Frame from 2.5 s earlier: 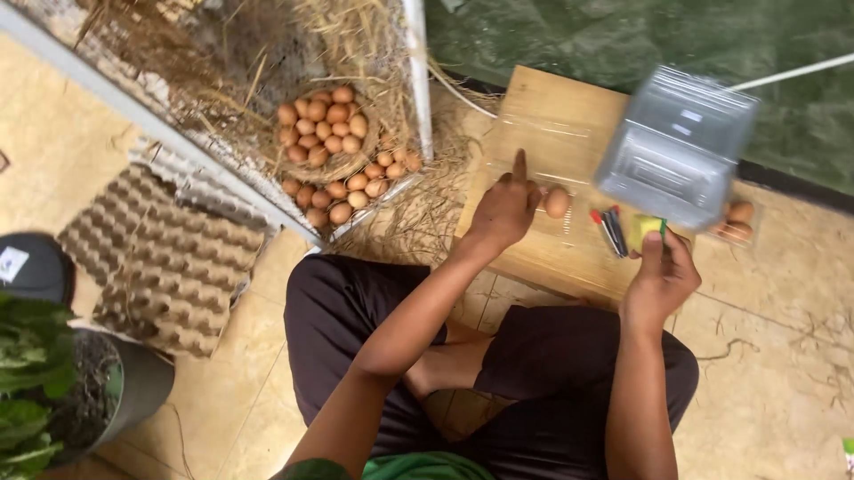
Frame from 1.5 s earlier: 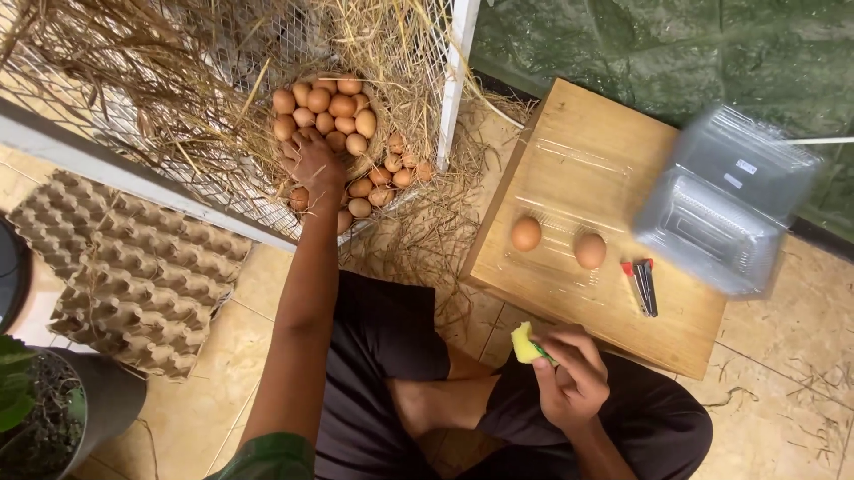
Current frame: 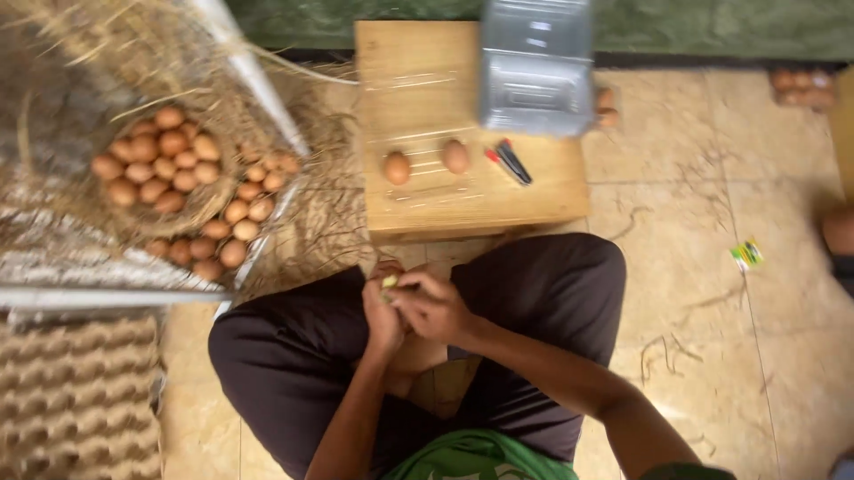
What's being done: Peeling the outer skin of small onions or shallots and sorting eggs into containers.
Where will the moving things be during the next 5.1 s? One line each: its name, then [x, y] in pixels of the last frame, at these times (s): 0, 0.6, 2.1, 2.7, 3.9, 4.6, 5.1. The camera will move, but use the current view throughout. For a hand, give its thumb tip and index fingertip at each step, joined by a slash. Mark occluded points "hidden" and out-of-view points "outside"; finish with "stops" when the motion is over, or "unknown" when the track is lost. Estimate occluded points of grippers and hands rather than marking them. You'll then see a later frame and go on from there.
brown egg: [388, 272] [390, 280] [381, 281] [388, 282] [385, 291] [382, 278] [379, 274]
left hand: [379, 275]/[401, 283] [374, 263]/[397, 275] [382, 271]/[399, 282] [386, 276]/[404, 274] [382, 278]/[399, 260] [377, 277]/[393, 272] [377, 269]/[390, 260]
right hand: [396, 298]/[388, 293] [394, 306]/[378, 299] [398, 302]/[383, 298] [393, 304]/[380, 301] [395, 287]/[380, 277] [390, 304]/[376, 294] [395, 288]/[379, 282]

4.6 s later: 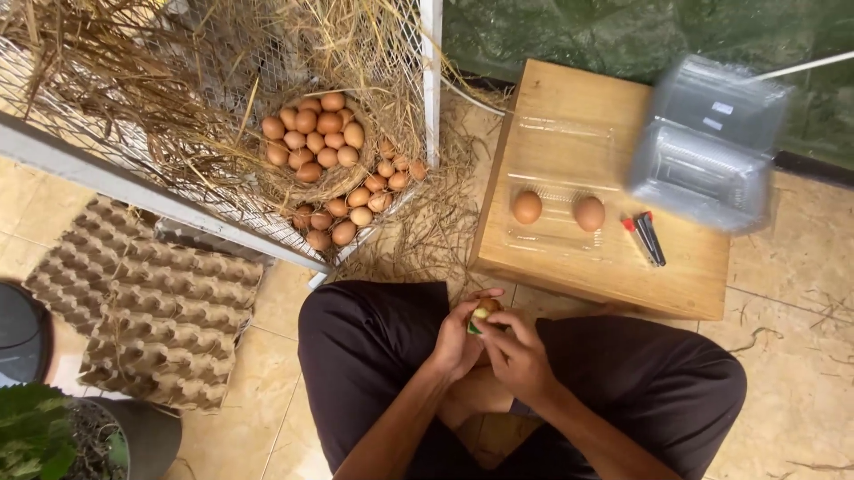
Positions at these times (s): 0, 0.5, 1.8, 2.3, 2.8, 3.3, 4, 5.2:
brown egg: [487, 308] [484, 302] [479, 324] [481, 309] [484, 307] [485, 307] [478, 318] [481, 309]
right hand: [483, 334]/[475, 321] [491, 321]/[480, 310] [495, 320]/[486, 307] [495, 316]/[483, 305] [486, 327]/[478, 316] [483, 336]/[471, 319] [494, 322]/[490, 302] [482, 336]/[476, 322]

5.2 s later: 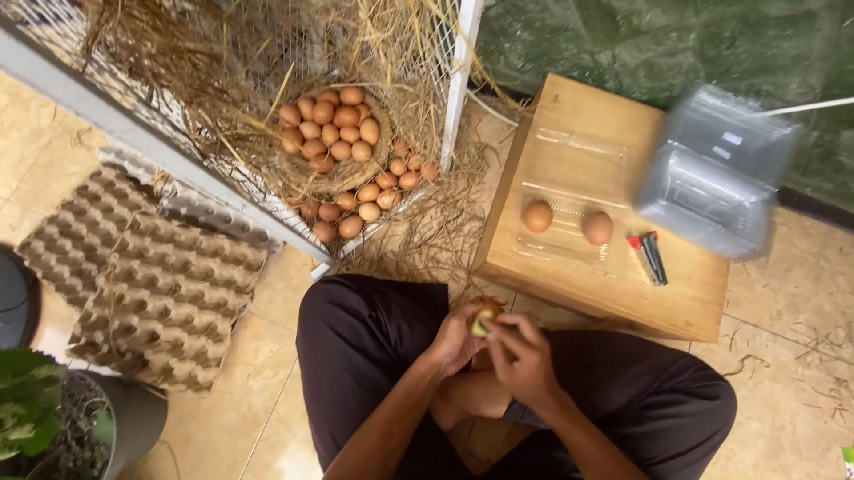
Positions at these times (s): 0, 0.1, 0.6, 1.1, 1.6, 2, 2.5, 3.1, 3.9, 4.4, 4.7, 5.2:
yellow and green sponge: [482, 323] [485, 316] [481, 320] [481, 319] [499, 300] [490, 311] [489, 311] [479, 319] [487, 315] [490, 309] [485, 307] [476, 319]
left hand: [482, 306]/[502, 303] [482, 302]/[503, 295] [485, 302]/[499, 300] [485, 302]/[492, 309] [480, 299]/[495, 294] [483, 301]/[493, 297] [467, 286]/[499, 300] [479, 300]/[498, 301] [481, 307]/[498, 316] [481, 301]/[494, 309] stops
right hand: [489, 335]/[484, 321] [492, 329]/[485, 310] [489, 333]/[481, 315] [486, 334]/[482, 316] [508, 312]/[507, 293] [494, 322]/[493, 303] [499, 317]/[489, 304] [488, 327]/[477, 317] [497, 327]/[486, 309] [502, 321]/[496, 302] [498, 319]/[491, 303] [487, 332]/[478, 316]

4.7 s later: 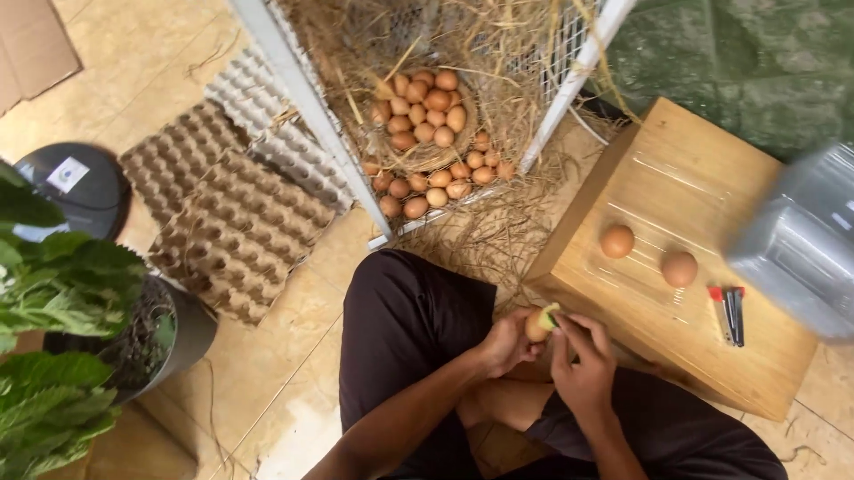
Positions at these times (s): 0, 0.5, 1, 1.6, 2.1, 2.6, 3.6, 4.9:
yellow and green sponge: [548, 317] [535, 327] [531, 332] [531, 324] [531, 313] [549, 309] [709, 337] [695, 328]
brown egg: [536, 327] [537, 324] [543, 322] [542, 315] [530, 310] [529, 323] [635, 240] [630, 245]
left hand: [532, 309]/[551, 323] [536, 310]/[550, 321] [542, 322]/[562, 318] [550, 303]/[560, 310] [541, 304]/[559, 300] [549, 298]/[565, 299] [681, 266]/[688, 229] [677, 257]/[675, 224]
right hand: [559, 333]/[557, 315] [542, 343]/[537, 325] [541, 349]/[534, 333] [545, 332]/[532, 318] [549, 325]/[541, 311] [568, 321]/[560, 308] [746, 353]/[742, 337] [726, 338]/[724, 325]

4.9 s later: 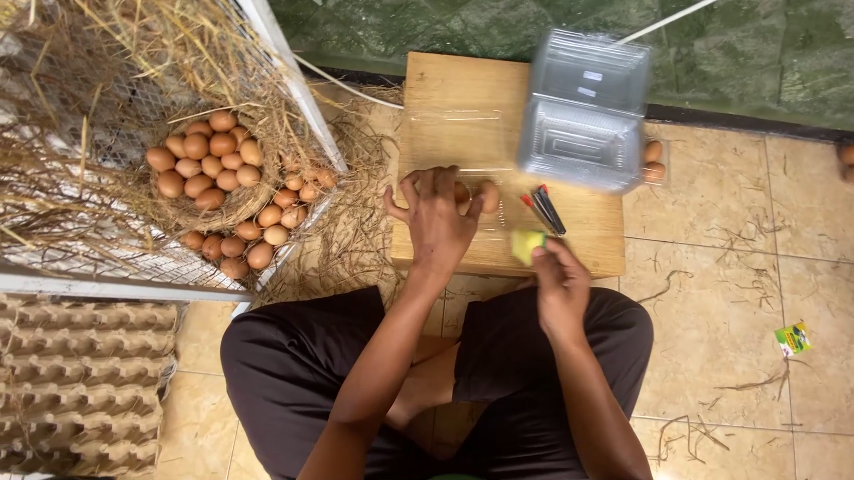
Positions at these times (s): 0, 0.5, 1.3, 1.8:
yellow and green sponge: [527, 245] [558, 220] [531, 233] [531, 233]
brown egg: [458, 193] [485, 201] stops
left hand: [477, 197]/[458, 170] [280, 190]/[279, 186] [269, 194]/[255, 186] [266, 188]/[241, 185]
right hand: [536, 251]/[532, 239] [529, 250]/[542, 224] [271, 224]/[268, 214] [306, 219]/[310, 213]

